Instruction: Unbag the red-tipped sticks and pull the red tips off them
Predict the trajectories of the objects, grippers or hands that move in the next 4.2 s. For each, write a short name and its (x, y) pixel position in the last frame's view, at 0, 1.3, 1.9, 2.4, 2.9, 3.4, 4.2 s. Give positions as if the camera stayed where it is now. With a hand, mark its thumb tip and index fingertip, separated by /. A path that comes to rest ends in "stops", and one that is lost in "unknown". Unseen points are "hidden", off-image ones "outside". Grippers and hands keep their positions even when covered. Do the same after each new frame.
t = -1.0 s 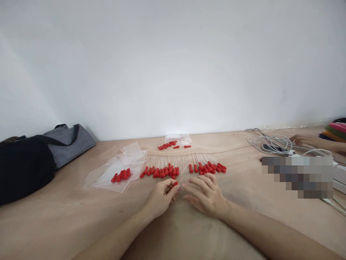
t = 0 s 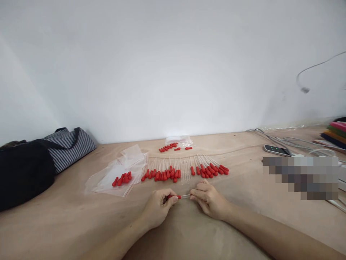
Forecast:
red rubber tip: (175, 197) (115, 182) stops
clear glass stick: (189, 196) (187, 172) (188, 171) hidden hidden hidden hidden
red rubber tip: (192, 171) (192, 171) (192, 171) (192, 171) (199, 178) (179, 199) (162, 198)
clear glass stick: (191, 162) (191, 162) (191, 162) (191, 162) (196, 167) (192, 184) (197, 187)
left hand: (179, 197)/(177, 207) (127, 180)/(122, 180) (141, 183)/(140, 183) (187, 190)/(183, 188) (189, 185)/(189, 193) (184, 198)/(180, 205) (164, 199)/(163, 205)
right hand: (193, 196)/(192, 202) (186, 169)/(188, 173) (199, 171)/(200, 173) (195, 172)/(197, 174) (202, 183)/(202, 183) (196, 194)/(193, 189) (204, 188)/(196, 186)

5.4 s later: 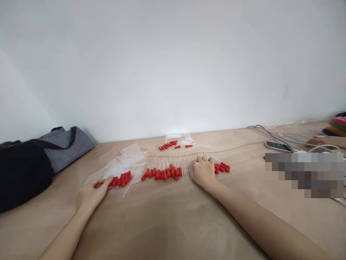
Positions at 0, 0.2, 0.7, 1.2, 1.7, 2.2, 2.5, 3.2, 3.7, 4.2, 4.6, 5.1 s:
red rubber tip: (199, 169) (199, 169) (199, 169) (199, 168) (180, 189) (181, 199) (180, 200) (171, 186) (112, 180) (114, 184) (110, 184) (110, 184)
clear glass stick: hidden hidden (197, 159) (196, 158) (191, 177) (191, 197) (191, 198) (194, 169) (191, 167) (193, 169) hidden hidden
left hand: (115, 177)/(110, 183) (111, 175)/(107, 181) (163, 186)/(160, 192) (183, 184)/(183, 190) (185, 192)/(184, 197) (181, 199)/(179, 208) (181, 200)/(179, 210) (169, 188)/(175, 183) (116, 179)/(114, 179) (124, 177)/(124, 177) (175, 191)/(176, 195) (179, 191)/(181, 194)
right hand: (195, 166)/(195, 167) (197, 165)/(197, 168) (205, 170)/(205, 168) (203, 169)/(202, 170) (193, 192)/(190, 185) (192, 197)/(193, 199) (192, 199)/(195, 202) (200, 175)/(194, 171) (193, 168)/(193, 170) (202, 172)/(202, 172) (212, 172)/(210, 167) (210, 172)/(206, 170)

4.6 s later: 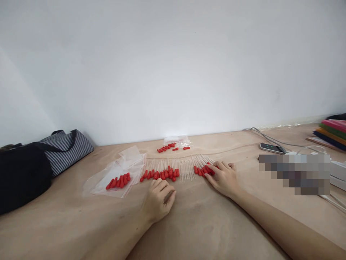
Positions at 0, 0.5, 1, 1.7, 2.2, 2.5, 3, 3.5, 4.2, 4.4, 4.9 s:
red rubber tip: (205, 170) (204, 172) (175, 188) (179, 197) (170, 194) (161, 190) (112, 185) (109, 186) stops
clear glass stick: hidden (199, 162) (185, 187) (189, 197) (196, 187) (197, 170) (191, 168) (190, 171) hidden hidden hidden
red rubber tip: hidden hidden hidden hidden hidden hidden hidden hidden (200, 171) (201, 169) (183, 181)
clear glass stick: hidden hidden hidden hidden hidden hidden hidden hidden hidden (196, 161) (191, 183)
left hand: (173, 191)/(174, 195) (177, 191)/(179, 194) (183, 188)/(183, 196) (183, 199)/(179, 204) (176, 196)/(174, 200) (161, 192)/(165, 189) (121, 181)/(118, 182) (120, 178)/(118, 179) (182, 202)/(182, 206) (183, 199)/(184, 205) (190, 183)/(189, 190)
right hand: (208, 173)/(207, 168) (206, 172)/(202, 171) (190, 196)/(184, 191) (192, 197)/(191, 198) (200, 189)/(196, 190) (203, 175)/(197, 173) (194, 165)/(192, 166) (192, 170)/(195, 170) (201, 173)/(200, 173) (203, 170)/(202, 171) (194, 191)/(192, 187)

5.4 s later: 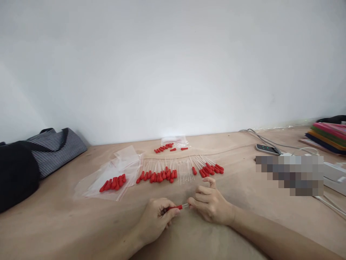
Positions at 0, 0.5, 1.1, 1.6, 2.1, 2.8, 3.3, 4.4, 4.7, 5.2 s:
red rubber tip: (176, 208) (162, 201) (110, 179) (111, 181) (108, 188) (104, 186) (104, 186) (104, 186) hidden hidden
clear glass stick: (188, 205) (194, 180) (191, 168) (190, 172) hidden hidden hidden hidden hidden hidden
red rubber tip: (194, 170) (194, 170) hidden hidden (196, 170) (187, 178) (173, 194) (144, 186) (105, 176) (91, 192)
clear glass stick: (192, 161) (192, 161) hidden hidden (192, 162) (179, 167) (185, 182) (199, 169) (191, 170) (191, 171)
left hand: (179, 209)/(178, 218) (165, 202)/(167, 205) (117, 179)/(113, 176) (114, 182)/(111, 179) (119, 183)/(115, 183) (162, 196)/(164, 195) (180, 195)/(181, 198) (142, 189)/(144, 185) (107, 180)/(104, 176) (94, 190)/(89, 193)
right hand: (191, 203)/(189, 203) (202, 183)/(197, 183) (194, 166)/(193, 170) (196, 168)/(196, 170) (196, 168)/(200, 171) (192, 174)/(194, 178) (192, 191)/(186, 186) (203, 172)/(201, 175) (193, 165)/(194, 170) (200, 164)/(200, 167)

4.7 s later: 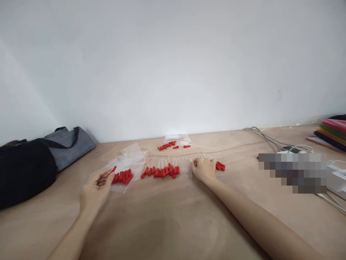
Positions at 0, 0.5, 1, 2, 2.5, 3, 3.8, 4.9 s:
red rubber tip: (112, 170) (100, 184) (99, 185) (96, 187) stops
red rubber tip: hidden (201, 171) (201, 171) (183, 182) (173, 192) (164, 192) (166, 184) (113, 181)
clear glass stick: hidden hidden (197, 161) (174, 166) (184, 188) (179, 189) (191, 174) (194, 167)
left hand: (114, 174)/(111, 171) (102, 183)/(98, 186) (100, 182)/(95, 185) (183, 176)/(184, 181) (177, 193)/(176, 195) (167, 192)/(164, 197) (168, 185)/(170, 188) (126, 180)/(117, 181)
right hand: (195, 162)/(195, 167) (202, 161)/(202, 164) (205, 166)/(208, 167) (189, 180)/(187, 186) (188, 188)/(183, 186) (187, 189)/(186, 188) (197, 180)/(191, 178) (197, 163)/(198, 166)

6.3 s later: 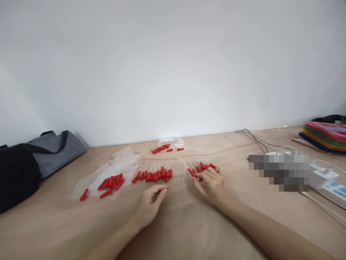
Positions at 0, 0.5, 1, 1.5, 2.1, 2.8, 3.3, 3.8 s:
red rubber tip: (191, 173) (171, 189) (174, 197) (168, 192) (97, 177) (99, 192) stops
clear glass stick: (184, 164) (182, 177) (183, 196) (195, 173) (185, 169) (189, 172) hidden hidden
left hand: (167, 190)/(169, 190) (178, 189)/(176, 194) (176, 197)/(173, 205) (170, 193)/(172, 197) (104, 182)/(95, 179) (98, 187)/(95, 190) (155, 195)/(157, 198) (190, 174)/(194, 181)
right hand: (196, 178)/(197, 180) (186, 188)/(184, 182) (185, 194)/(184, 195) (199, 176)/(195, 176) (187, 162)/(187, 165) (198, 177)/(199, 177) (200, 175)/(201, 177) (196, 176)/(197, 179)

